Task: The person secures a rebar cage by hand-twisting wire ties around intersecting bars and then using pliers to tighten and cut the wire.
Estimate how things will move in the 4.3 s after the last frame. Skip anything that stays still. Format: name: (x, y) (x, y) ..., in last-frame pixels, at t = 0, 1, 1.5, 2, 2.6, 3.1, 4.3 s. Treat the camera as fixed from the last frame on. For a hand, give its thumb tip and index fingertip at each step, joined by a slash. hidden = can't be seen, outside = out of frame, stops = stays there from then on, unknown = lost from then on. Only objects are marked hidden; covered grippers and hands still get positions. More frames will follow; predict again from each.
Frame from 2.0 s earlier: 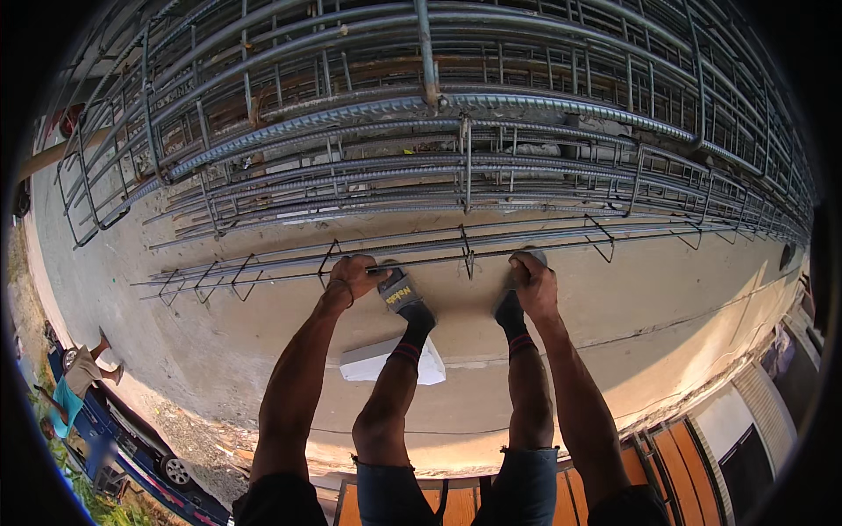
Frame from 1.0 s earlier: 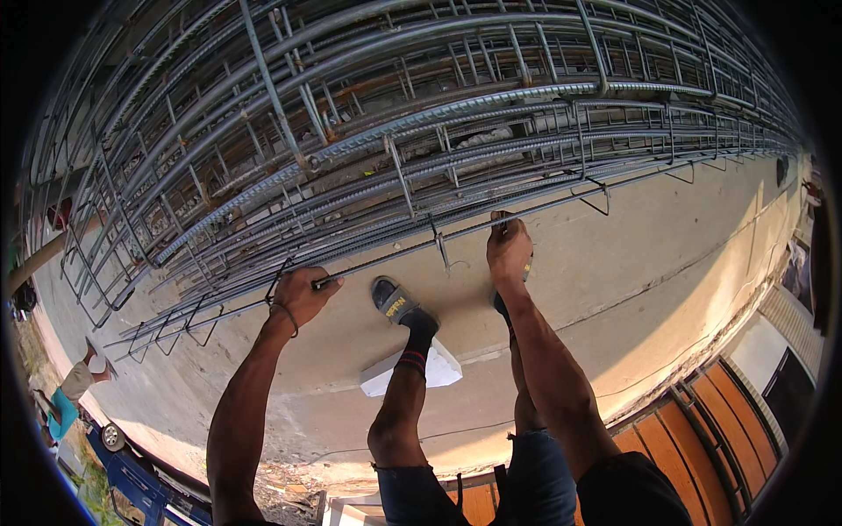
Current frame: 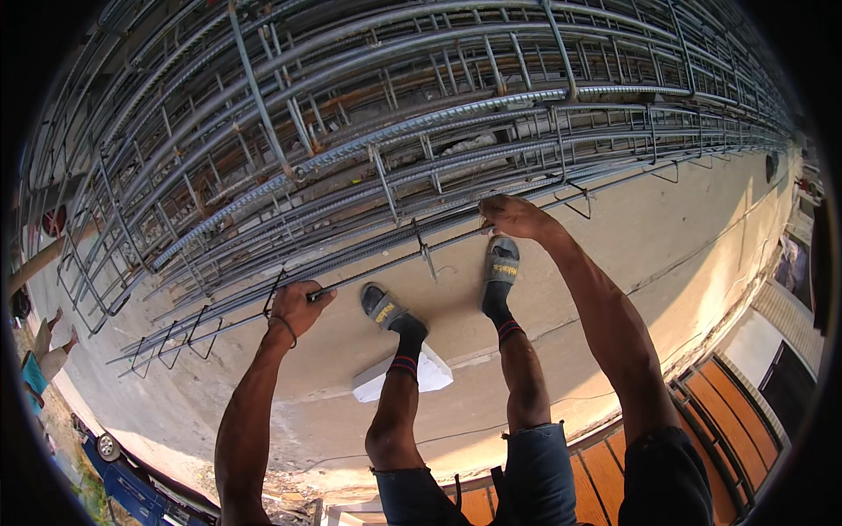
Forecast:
narrow rebar cage: (421, 237) (421, 237) (421, 236) (416, 233) (419, 235) (520, 199) (667, 112)
left hand: (334, 293)/(318, 299) (333, 286)/(320, 291) (333, 285)/(320, 286) (334, 283)/(319, 283) (342, 282)/(330, 273) (482, 219)/(476, 214) (457, 339)/(449, 309)
right hand: (487, 221)/(479, 213) (497, 225)/(503, 222) (496, 221)/(498, 219) (495, 248)/(494, 244) (499, 212)/(498, 223) (497, 216)/(495, 212) (563, 360)/(563, 350)

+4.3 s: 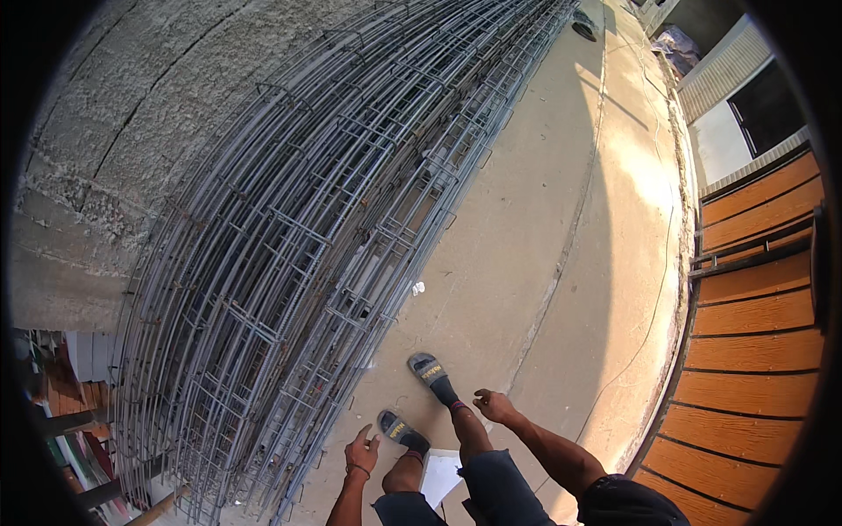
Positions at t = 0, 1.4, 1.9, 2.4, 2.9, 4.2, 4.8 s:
left hand: (379, 439)/(368, 427) (559, 484)/(555, 462) (551, 309)/(538, 303) (620, 140)/(609, 142) (600, 69)/(592, 74) (595, 236)/(586, 228) (512, 483)/(497, 480)
right hand: (472, 403)/(476, 395) (673, 440)/(666, 445) (692, 344)/(673, 340) (721, 214)/(705, 220) (686, 164)/(676, 168) (555, 238)/(545, 242) outside/(535, 525)

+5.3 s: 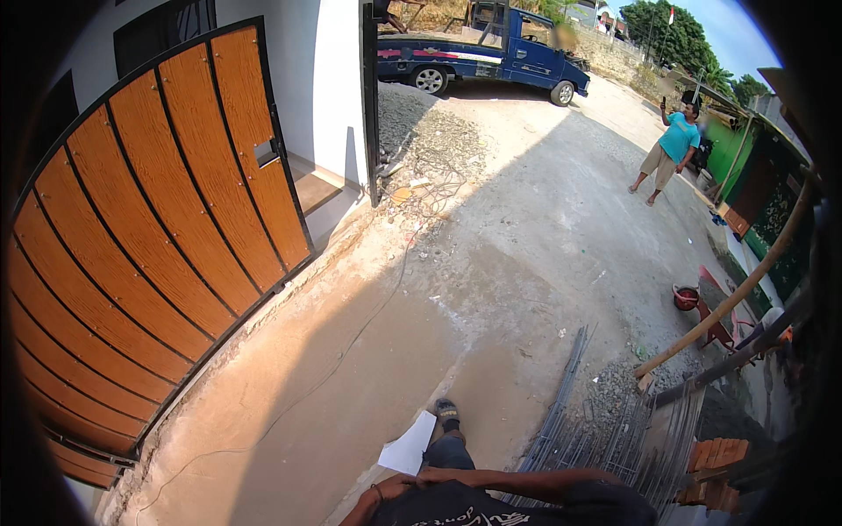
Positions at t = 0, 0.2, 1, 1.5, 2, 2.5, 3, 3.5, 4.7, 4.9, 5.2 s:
left hand: (418, 487)/(423, 487) (448, 454)/(453, 453) (475, 463)/(468, 458) outside outside outside outside outside unknown
right hand: (423, 492)/(414, 493) (456, 452)/(448, 455) (475, 428)/(465, 422) (420, 462)/(409, 456) (381, 485)/(373, 476) outside outside outside unknown

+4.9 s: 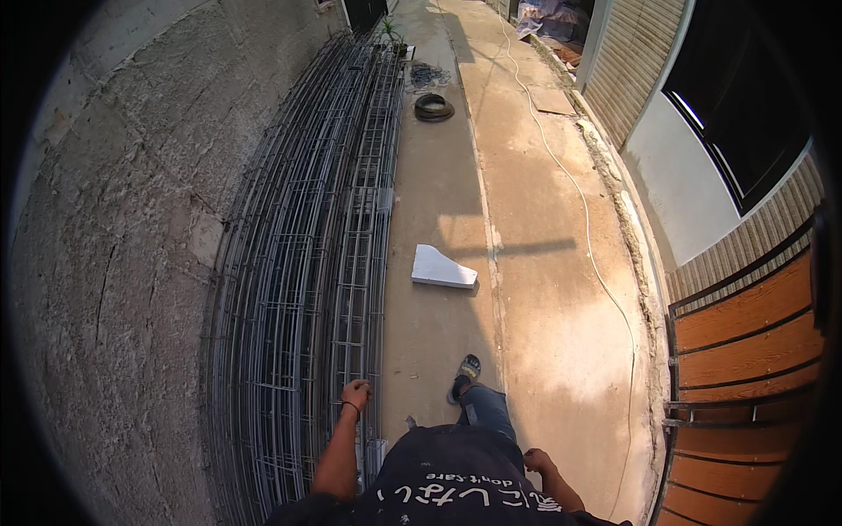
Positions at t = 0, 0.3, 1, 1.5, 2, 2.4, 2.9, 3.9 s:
left hand: (369, 388)/(370, 385) (383, 349)/(385, 347) (329, 32)/(343, 32) (386, 5)/outside outside (375, 5)/(379, 8) (387, 112)/(387, 115) (381, 88)/(381, 91)
right hand: (519, 458)/(525, 461) (538, 332)/(539, 336) (470, 234)/(474, 239) (489, 203)/(494, 209) (491, 124)/(493, 129) (469, 106)/(474, 111) (466, 90)/(470, 96) (448, 66)/(452, 69)

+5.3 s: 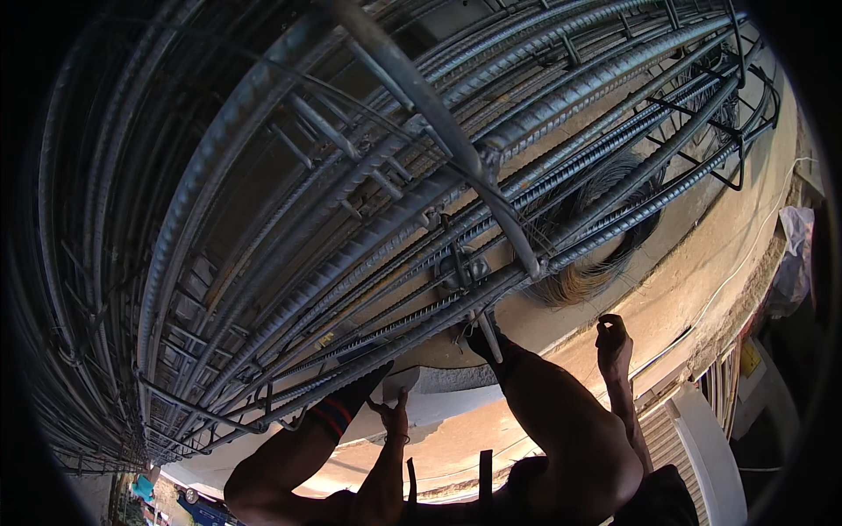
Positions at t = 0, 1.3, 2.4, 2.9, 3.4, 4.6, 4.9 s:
white foam slab: (441, 392) hidden hidden (414, 418) (414, 418) hidden hidden
thin tie wire: hidden hidden hidden outside hidden (313, 489) (261, 479)
left hand: (403, 389)/(364, 392) outside unknown

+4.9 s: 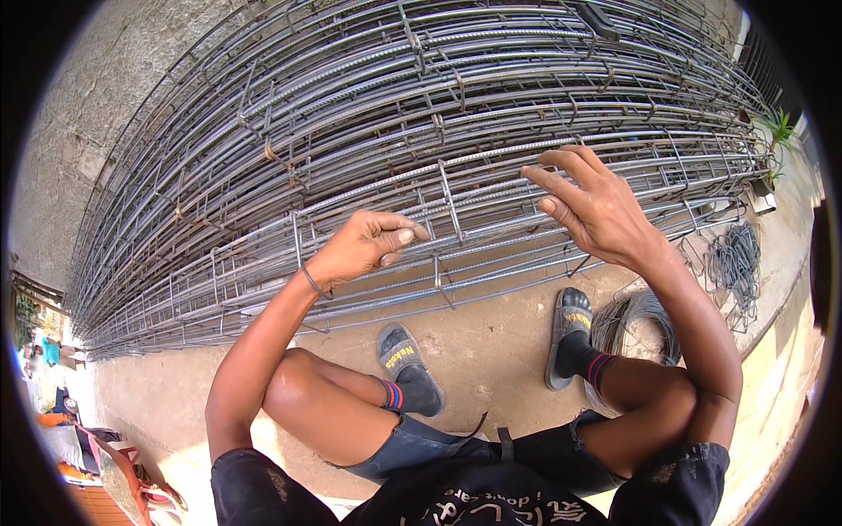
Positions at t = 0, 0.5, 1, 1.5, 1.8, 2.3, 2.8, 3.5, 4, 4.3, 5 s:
thin tie wire: (467, 217) (446, 206) (447, 204) (442, 181) (436, 178) (407, 185) (347, 224) (369, 202) (399, 187) (395, 197) (575, 269)
left hand: (417, 233)/(425, 239) (438, 209)/(448, 207) (410, 215)/(414, 207) (380, 174)/(382, 154) (386, 162)/(384, 143) (359, 147)/(372, 141) (301, 136)/(317, 135) (310, 148)/(317, 142) (349, 152)/(356, 141) (343, 153)/(353, 140) (435, 308)/(416, 287)
right hand: (538, 230)/(530, 176) (495, 222)/(477, 196) (491, 213)/(481, 202) (492, 191)/(488, 183) (472, 187)/(470, 182) (436, 208)/(428, 194) (381, 259)/(369, 268) (413, 231)/(394, 228) (426, 206)/(418, 204) (427, 225)/(413, 214) (552, 324)/(549, 326)

